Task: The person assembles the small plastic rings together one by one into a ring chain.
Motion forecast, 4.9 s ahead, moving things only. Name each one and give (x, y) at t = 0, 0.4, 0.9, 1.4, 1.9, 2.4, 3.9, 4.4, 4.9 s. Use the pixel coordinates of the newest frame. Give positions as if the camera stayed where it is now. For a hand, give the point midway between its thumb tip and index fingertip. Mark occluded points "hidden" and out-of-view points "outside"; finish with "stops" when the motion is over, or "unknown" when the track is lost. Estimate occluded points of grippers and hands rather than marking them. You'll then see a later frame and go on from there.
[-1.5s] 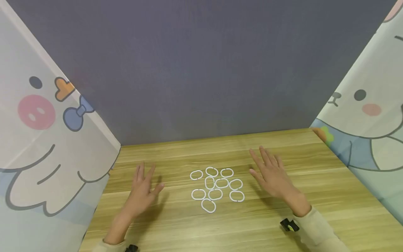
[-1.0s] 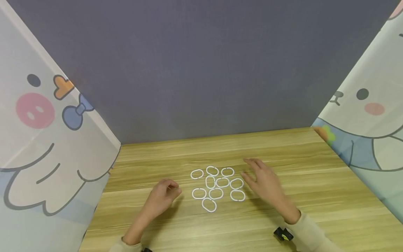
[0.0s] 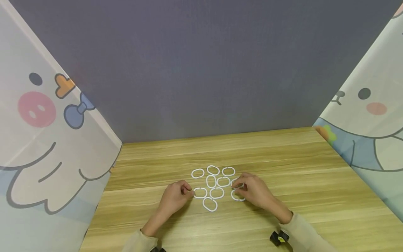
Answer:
white plastic ring: (200, 193) (200, 193) (199, 198) (198, 192) (200, 187) (202, 187) (205, 186) (202, 183) (201, 184)
white plastic ring: (238, 195) (238, 195) (238, 198) (234, 191) (226, 185) (221, 184) (216, 185) (213, 179) (211, 177)
left hand: (190, 196) (193, 197) (191, 197) (192, 191) (194, 189) (198, 190) (202, 189) (195, 186) (194, 190)
right hand: (234, 194) (233, 195) (234, 195) (233, 187) (225, 182) (221, 180) (216, 182) (218, 179) (217, 179)

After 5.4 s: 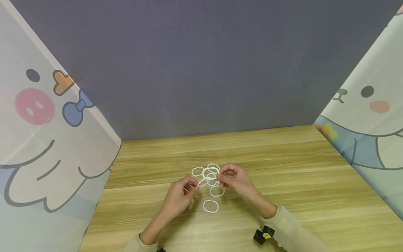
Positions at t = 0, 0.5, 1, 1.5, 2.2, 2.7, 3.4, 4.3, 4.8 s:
white plastic ring: (210, 174) (208, 174) (207, 178) (202, 176) (199, 174) stops
white plastic ring: (210, 206) (210, 206) (210, 206) (210, 206) (210, 206) (210, 206) (211, 206) (210, 202) (211, 197)
left hand: (198, 191) (198, 182) (199, 183) (195, 182) (191, 179) stops
right hand: (217, 179) (215, 181) (214, 184) (213, 186) (213, 200) (209, 209) (209, 219) (210, 211) (211, 198)

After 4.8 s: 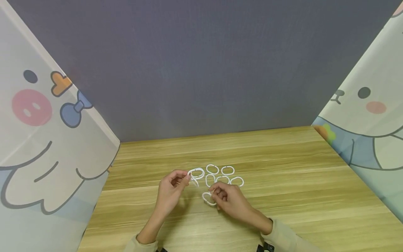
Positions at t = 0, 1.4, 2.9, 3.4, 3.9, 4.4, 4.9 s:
white plastic ring: (195, 181) (197, 183) (205, 185) (205, 185) (205, 184) (202, 187) (213, 190)
white plastic ring: (196, 174) (199, 179) (202, 180) (200, 179) (200, 179) (201, 180) (210, 185)
white plastic ring: (210, 198) (207, 174) (209, 176) (209, 175) (211, 171) (209, 172) (207, 175)
left hand: (188, 179) (192, 182) (195, 184) (193, 183) (193, 186) (196, 190) (196, 189)
right hand: (210, 199) (209, 171) (211, 175) (211, 174) (216, 172) (214, 175) (213, 177)

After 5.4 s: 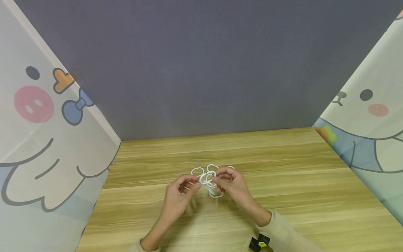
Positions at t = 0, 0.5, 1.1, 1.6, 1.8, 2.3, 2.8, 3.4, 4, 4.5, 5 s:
white plastic ring: (212, 191) (205, 199) (198, 199) (190, 197) stops
white plastic ring: (209, 185) (205, 192) (200, 194) (196, 194) (196, 194) (195, 196) stops
white plastic ring: (208, 178) (205, 182) (194, 186) (191, 187) (192, 187) (193, 189) (193, 190) (194, 190) (195, 192) stops
white plastic ring: (216, 193) (216, 193) (216, 193) (216, 193) (216, 193) (216, 193) (217, 193) (217, 190) (216, 190) (212, 188) (207, 187)
left hand: (199, 186) (198, 190) (187, 192) (184, 194) (186, 195) (187, 197) (187, 198) (187, 198) (188, 200) stops
right hand: (213, 182) (211, 189) (214, 192) (217, 197) (218, 198) (216, 203) (216, 203) (216, 189) (217, 187) (212, 186) (208, 185)

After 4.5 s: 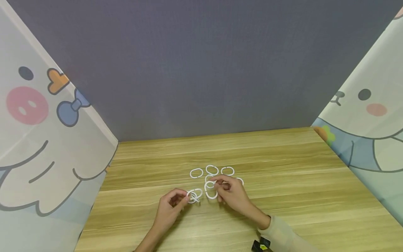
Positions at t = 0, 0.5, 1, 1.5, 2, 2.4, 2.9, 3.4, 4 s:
white plastic ring: (211, 190) (206, 189) (203, 189) (202, 190) (202, 191) (204, 188) (206, 187) (206, 186) (203, 184)
right hand: (211, 187) (207, 186) (204, 186) (202, 188) (201, 189) (204, 185) (208, 187) (211, 188) (210, 192)

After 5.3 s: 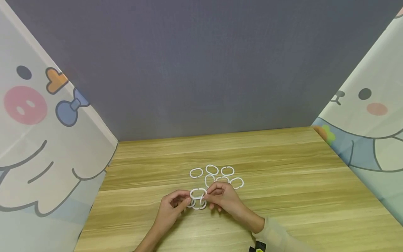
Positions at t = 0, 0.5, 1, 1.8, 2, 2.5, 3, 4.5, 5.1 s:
right hand: (204, 202) (203, 204) (207, 200) (223, 187) (227, 185) (233, 182) (234, 183) (236, 186) (229, 181)

